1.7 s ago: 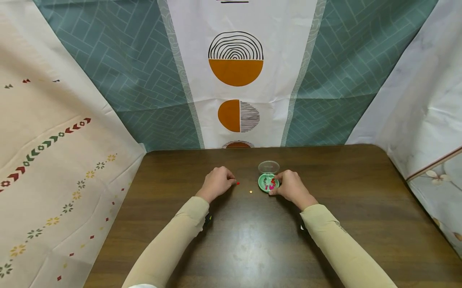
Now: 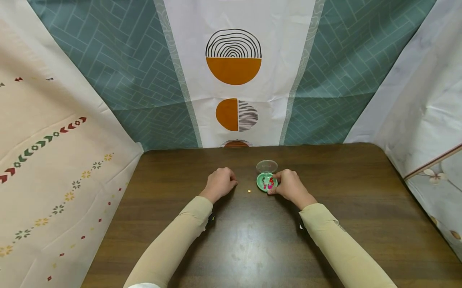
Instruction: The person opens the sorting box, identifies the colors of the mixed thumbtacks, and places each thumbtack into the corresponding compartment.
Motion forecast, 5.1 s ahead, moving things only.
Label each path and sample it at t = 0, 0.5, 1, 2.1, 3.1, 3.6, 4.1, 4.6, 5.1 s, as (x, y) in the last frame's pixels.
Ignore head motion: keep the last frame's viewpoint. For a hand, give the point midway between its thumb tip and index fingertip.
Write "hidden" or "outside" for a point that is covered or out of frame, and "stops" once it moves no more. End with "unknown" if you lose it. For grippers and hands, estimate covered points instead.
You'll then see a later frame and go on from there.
left hand: (234, 184) (232, 183) (235, 177) (258, 169) (268, 177) (268, 177) (268, 176) (267, 172) (247, 172)

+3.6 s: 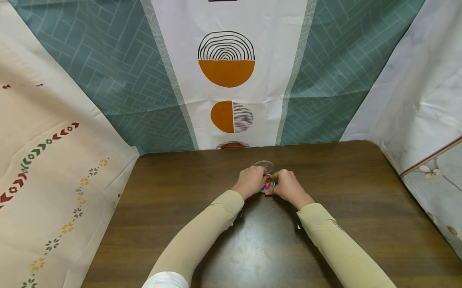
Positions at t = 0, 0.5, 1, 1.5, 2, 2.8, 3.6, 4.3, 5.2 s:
yellow thumbtack: (246, 193) (246, 193) (246, 193) (246, 193) (246, 193) hidden hidden hidden (250, 178)
left hand: (265, 178) (265, 178) (264, 173) (244, 174) (243, 193) (245, 196) (244, 195) (247, 187) (247, 179)

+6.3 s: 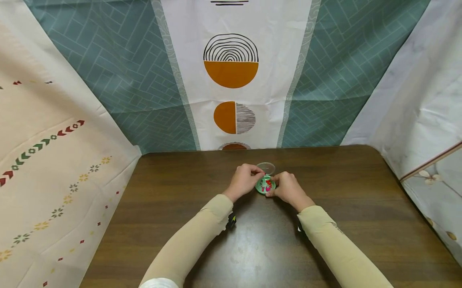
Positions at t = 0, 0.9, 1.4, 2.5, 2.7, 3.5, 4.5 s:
left hand: (263, 174) (266, 178) (266, 179) (245, 167) (241, 164) (252, 165) (256, 179)

